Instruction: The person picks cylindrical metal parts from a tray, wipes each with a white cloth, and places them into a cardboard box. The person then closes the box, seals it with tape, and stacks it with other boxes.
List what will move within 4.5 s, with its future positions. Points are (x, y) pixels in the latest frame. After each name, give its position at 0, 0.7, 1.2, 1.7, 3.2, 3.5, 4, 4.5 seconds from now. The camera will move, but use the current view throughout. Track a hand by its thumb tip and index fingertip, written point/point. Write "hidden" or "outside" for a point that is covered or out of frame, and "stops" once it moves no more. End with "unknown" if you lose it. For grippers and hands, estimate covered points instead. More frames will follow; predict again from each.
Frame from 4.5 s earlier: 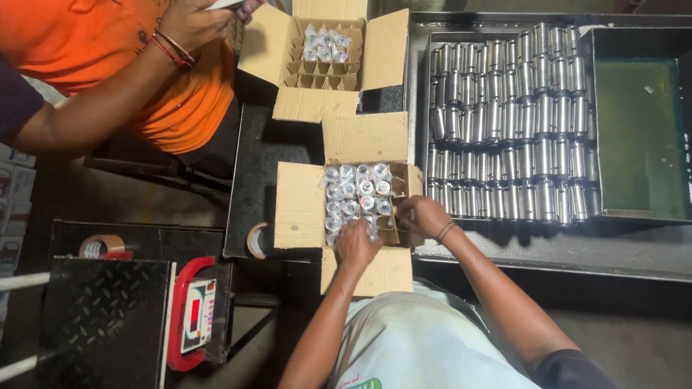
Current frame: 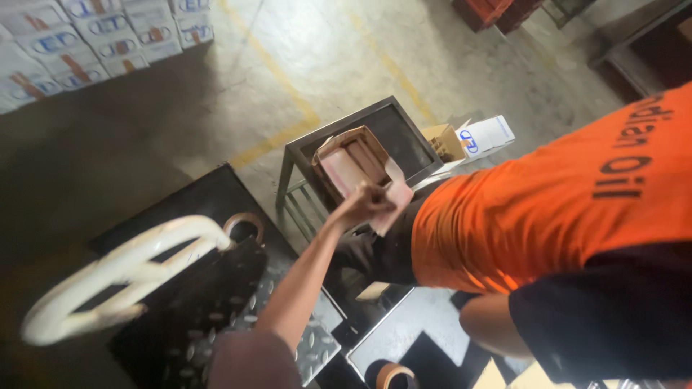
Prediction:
stack of white plastic bags: (391, 207) outside outside outside outside outside outside outside
left hand: (394, 209)/(388, 209) outside outside outside outside outside outside outside

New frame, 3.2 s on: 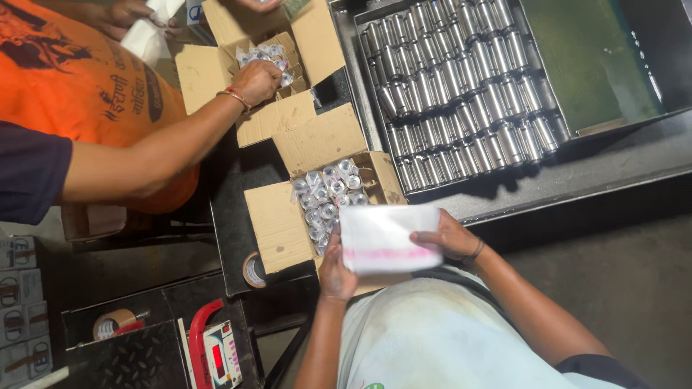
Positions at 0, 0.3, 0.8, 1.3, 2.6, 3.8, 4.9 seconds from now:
stack of white plastic bags: (390, 239) (403, 263) (406, 266) (366, 234) (398, 236) (349, 220) (369, 250)
steel cylinder: hidden hidden hidden hidden hidden (410, 143) (360, 212)
left hand: (352, 246)/(354, 221) (376, 275)/(376, 240) (365, 264)/(375, 248) (360, 201)/(361, 192) (386, 218)/(389, 213) (362, 214)/(354, 212) (360, 235)/(365, 225)
right hand: (409, 242)/(401, 223) (428, 255)/(406, 231) (432, 256)/(414, 248) (400, 270)/(386, 233) (408, 223)/(410, 213) (417, 149)/(423, 161) (384, 239)/(384, 229)

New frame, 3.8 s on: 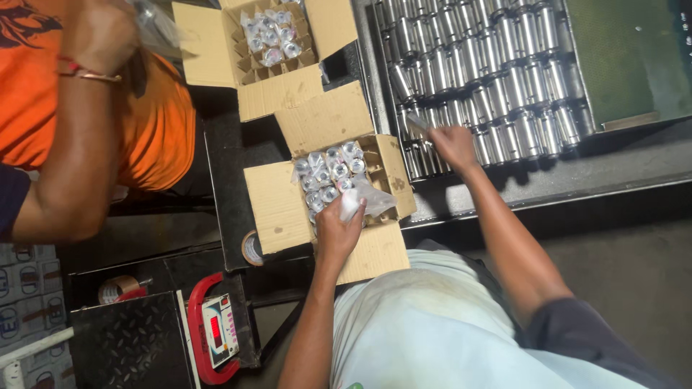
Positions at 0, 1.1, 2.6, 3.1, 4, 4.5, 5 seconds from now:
stack of white plastic bags: (349, 205) (369, 236) (344, 243) (356, 244) (359, 210) (362, 212) (346, 244)
steel cylinder: (419, 126) (364, 200) stops
steel cylinder: hidden hidden (412, 219) (373, 218) stops
steel cylinder: hidden hidden hidden hidden (452, 152) (403, 205) (393, 210)
left hand: (363, 200)/(355, 197) (361, 220)/(366, 210) (340, 213)/(345, 217) (358, 231)/(357, 218) (373, 215)/(365, 207) (378, 217)/(375, 203) (345, 214)/(347, 216)
right hand: (427, 133)/(433, 146) (385, 226)/(386, 215) (406, 225)/(407, 203) (377, 217)/(379, 205) (443, 142)/(464, 124) (426, 202)/(417, 204) (397, 220)/(392, 206)

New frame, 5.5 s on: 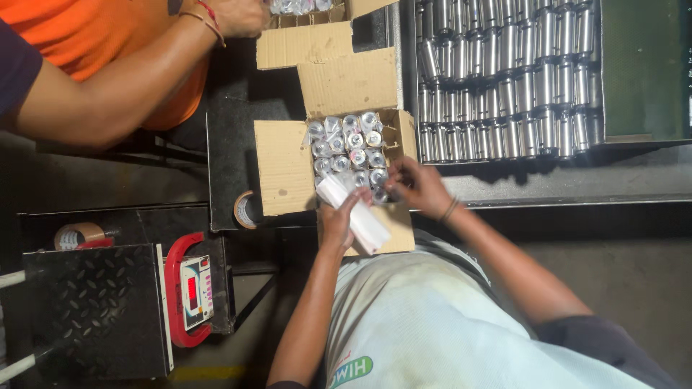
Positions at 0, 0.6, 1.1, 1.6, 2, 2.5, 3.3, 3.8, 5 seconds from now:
stack of white plastic bags: (353, 214) (398, 189) (391, 207) (376, 185) (417, 210) (349, 228) (347, 229) (364, 214) (405, 209)
steel cylinder: hidden hidden hidden (513, 138) (418, 196) (390, 174) stops
left hand: (360, 195)/(364, 188) (405, 198)/(395, 184) (405, 190)/(387, 184) (383, 191)/(379, 175) (402, 211)/(408, 195) (348, 200)/(349, 201) (349, 209)/(348, 204) (358, 199)/(363, 192) (396, 206)/(399, 190)
right hand: (386, 197)/(386, 184) (417, 202)/(413, 177) (414, 187)/(408, 169) (500, 152)/(517, 159) (417, 208)/(417, 183) (391, 187)/(391, 173) (389, 178)/(389, 158) (402, 179)/(399, 184) (426, 209)/(418, 191)

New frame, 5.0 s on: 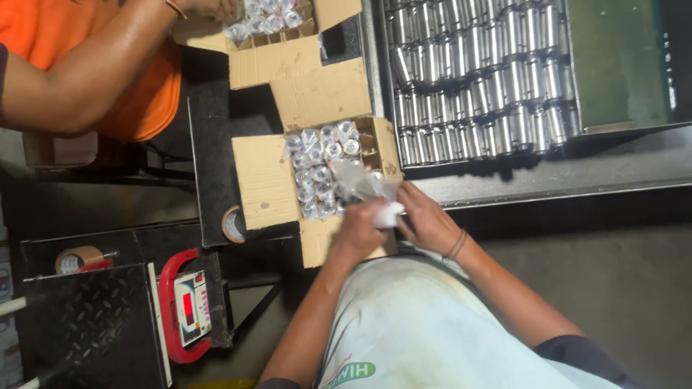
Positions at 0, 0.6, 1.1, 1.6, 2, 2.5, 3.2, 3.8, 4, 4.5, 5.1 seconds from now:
stack of white plastic bags: (387, 214) (337, 233) (349, 222) (362, 194) (350, 191) (335, 214) (334, 222) (366, 187) (348, 188) (380, 198) (294, 233)
steel cylinder: (381, 191) (373, 162) stops
steel cylinder: hidden hidden hidden hidden (433, 150) (373, 213) (368, 145) stops
steel cylinder: hidden hidden hidden hidden hidden hidden hidden hidden (518, 102) (387, 194) (366, 128)
left hand: (378, 211)/(380, 195) (342, 209)/(342, 210) (337, 201)/(341, 190) (370, 195)/(367, 196) (364, 188)/(356, 186) (333, 188)/(338, 190) (333, 207)/(334, 197) (371, 193)/(367, 187) (359, 189)/(351, 185) (377, 193)/(377, 184) (305, 223)/(302, 222)
right hand: (408, 212)/(400, 195) (374, 170)/(364, 154) (359, 201)/(358, 191) (407, 193)/(409, 166) (447, 156)/(447, 167) (375, 191)/(365, 186) (356, 172)/(359, 157) (404, 187)/(412, 152) (486, 106)/(509, 98) (399, 204)/(400, 185) (382, 120)/(383, 114)

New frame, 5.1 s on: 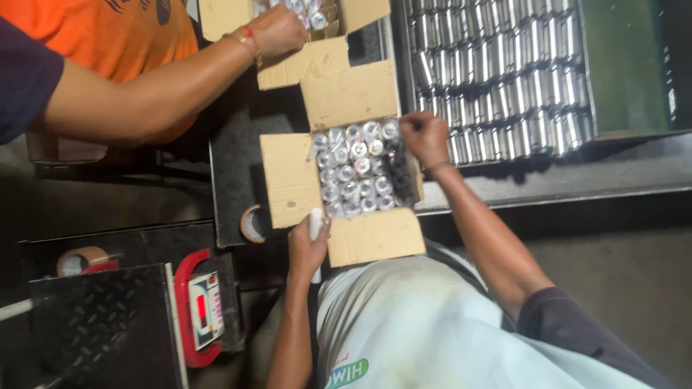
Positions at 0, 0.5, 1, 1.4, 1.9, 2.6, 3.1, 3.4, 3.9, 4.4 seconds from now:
cardboard box with dividers: (359, 169) (363, 167) (349, 213) (343, 218) (345, 217) (357, 210) (354, 214) (350, 216) stops
stack of white plastic bags: (316, 232) (329, 240) (279, 233) (273, 238) (320, 231) (334, 243) (327, 248) (332, 249) (330, 241) (317, 271)
brown tape roll: (255, 224) (255, 224) (255, 224) (255, 224) (255, 224) (261, 226) (343, 216) (361, 216) (347, 210) hidden
left hand: (328, 222)/(323, 222) (340, 218)/(334, 217) (314, 228)/(256, 205) (306, 222)/(288, 205) (335, 215)/(328, 195) (357, 233)/(350, 215) (359, 229)/(357, 221) (370, 238)/(344, 218) (366, 221)/(341, 222) (359, 255)/(347, 255)
right hand: (409, 121)/(410, 115) (425, 206)/(409, 206) (386, 199)/(400, 152) (355, 265)/(363, 210) (379, 235)/(385, 186) (287, 234)/(280, 221) (356, 218)/(354, 201) (341, 167)/(345, 163) (305, 174)/(320, 161) (311, 181)/(319, 172)

